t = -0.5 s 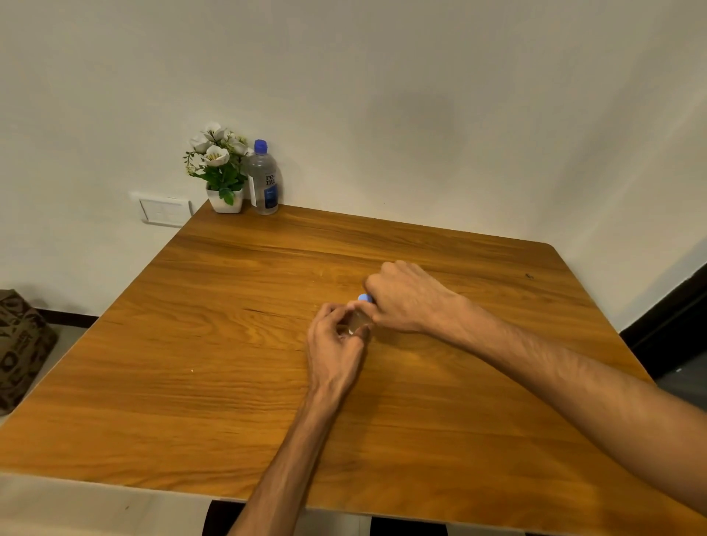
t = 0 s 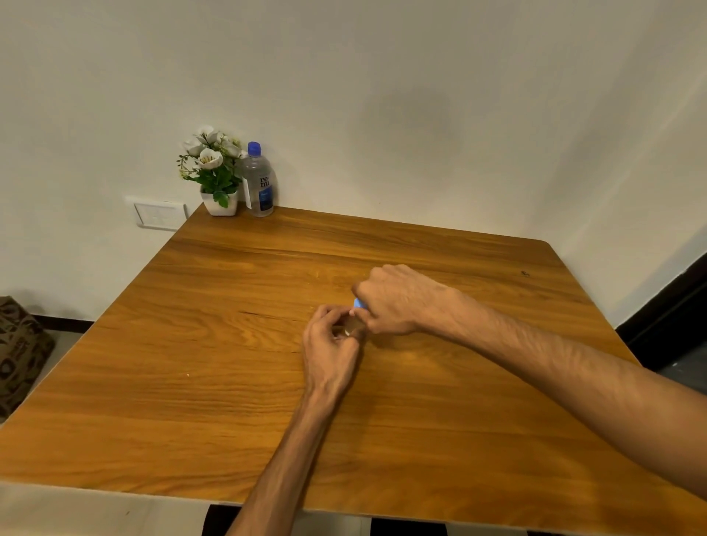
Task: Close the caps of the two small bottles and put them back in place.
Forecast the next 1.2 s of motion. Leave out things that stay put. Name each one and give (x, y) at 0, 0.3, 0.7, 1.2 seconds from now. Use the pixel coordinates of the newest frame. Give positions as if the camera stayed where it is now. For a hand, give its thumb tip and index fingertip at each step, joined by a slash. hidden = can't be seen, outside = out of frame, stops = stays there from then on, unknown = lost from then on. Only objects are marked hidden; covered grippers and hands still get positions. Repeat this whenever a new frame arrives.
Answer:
small clear bottle with light blue cap: (353, 320) (351, 320) (355, 316) (321, 230)
small clear bottle with light blue cap: hidden hidden (390, 300) (346, 239)
left hand: (357, 327)/(360, 317) (347, 327)/(354, 319) (366, 326)/(349, 306) (328, 231)/(320, 229)
right hand: (348, 307)/(371, 299) (339, 311)/(373, 309) (385, 319)/(411, 291) (333, 240)/(344, 244)

